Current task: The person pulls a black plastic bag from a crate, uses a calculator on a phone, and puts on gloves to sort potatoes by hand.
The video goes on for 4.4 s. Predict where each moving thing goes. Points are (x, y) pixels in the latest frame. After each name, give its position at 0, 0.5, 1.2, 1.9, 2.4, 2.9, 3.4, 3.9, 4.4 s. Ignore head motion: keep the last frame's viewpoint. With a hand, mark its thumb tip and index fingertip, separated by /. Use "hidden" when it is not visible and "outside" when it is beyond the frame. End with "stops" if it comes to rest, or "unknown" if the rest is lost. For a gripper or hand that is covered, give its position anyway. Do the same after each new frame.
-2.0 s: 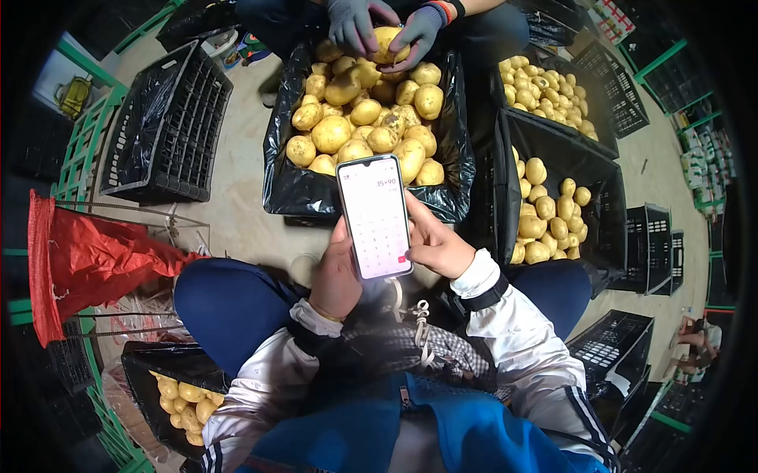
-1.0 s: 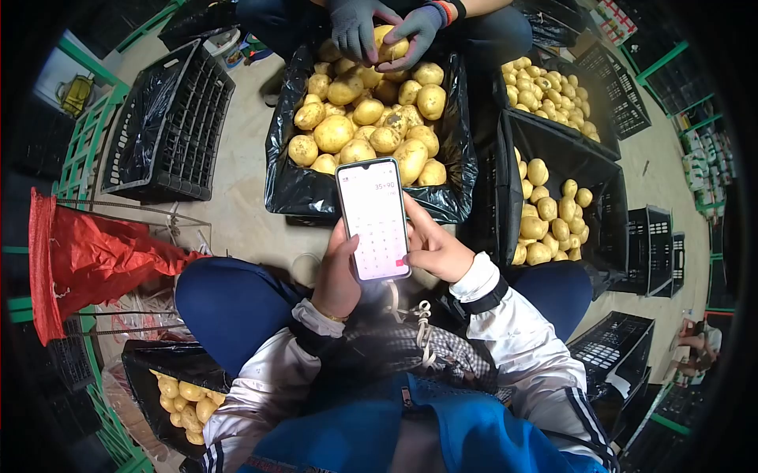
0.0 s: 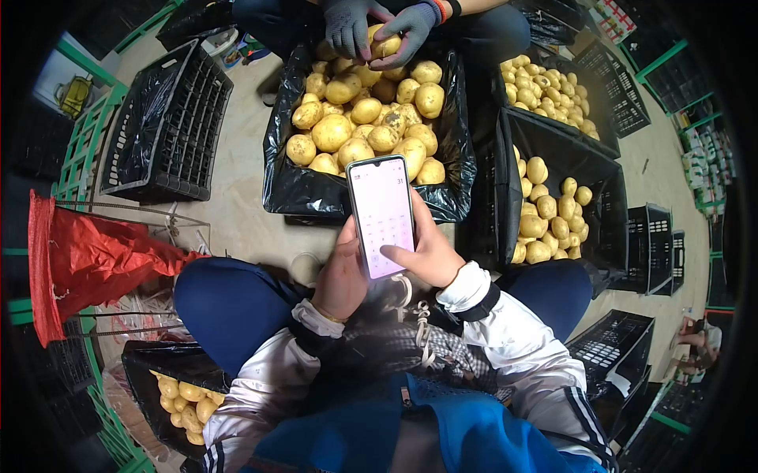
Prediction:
right hand: (386, 257)/(402, 183) (398, 261)/(400, 179) (405, 259)/(395, 182) (408, 261)/(391, 187) (400, 257)/(393, 186) (393, 260)/(399, 179) (408, 257)/(393, 184) (391, 259)/(399, 182) (394, 264)/(398, 181)

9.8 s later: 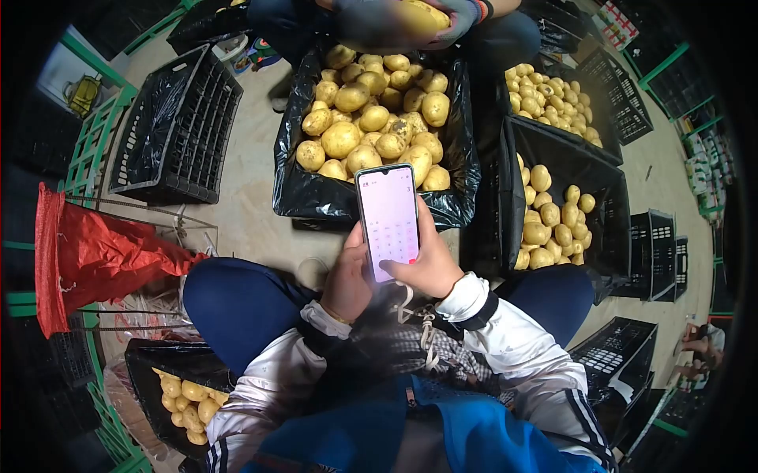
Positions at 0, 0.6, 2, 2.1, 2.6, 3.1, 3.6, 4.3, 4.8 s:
right hand: (388, 260)/(411, 189) (395, 270)/(405, 188) (411, 264)/(399, 193) stops

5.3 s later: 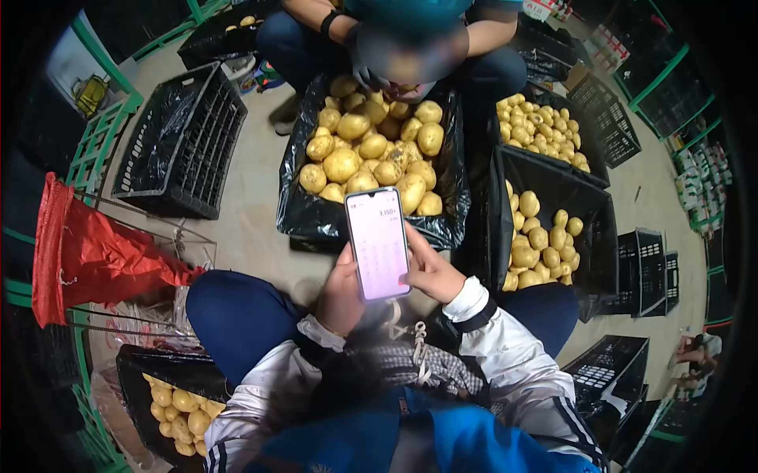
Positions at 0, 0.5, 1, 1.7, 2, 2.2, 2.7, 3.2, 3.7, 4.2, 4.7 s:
right hand: (402, 283)/(395, 218) (393, 279)/(397, 218) (386, 274)/(397, 223) (396, 288)/(392, 224) stops

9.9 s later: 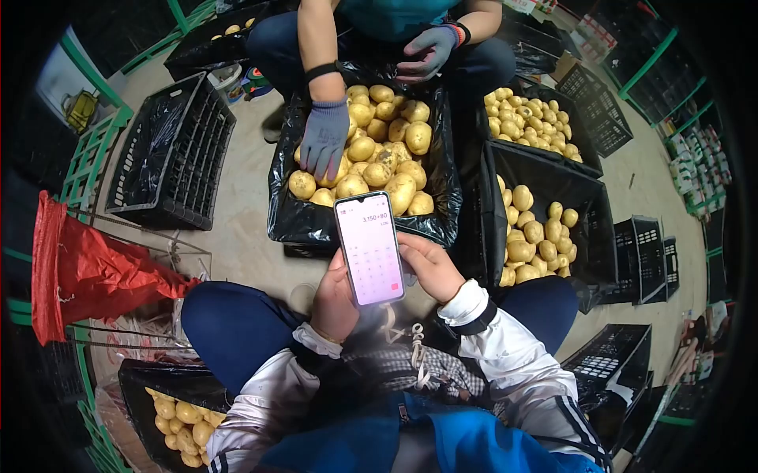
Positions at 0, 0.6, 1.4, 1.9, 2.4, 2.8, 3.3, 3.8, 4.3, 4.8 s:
right hand: (400, 249)/(385, 237) (399, 252)/(384, 240) (389, 275)/(380, 229) (374, 288)/(381, 229) (377, 271)/(386, 234) (380, 278)/(383, 233) (378, 280)/(382, 233) (378, 280)/(383, 233) (429, 235)/(431, 215) (579, 221)/(575, 221)

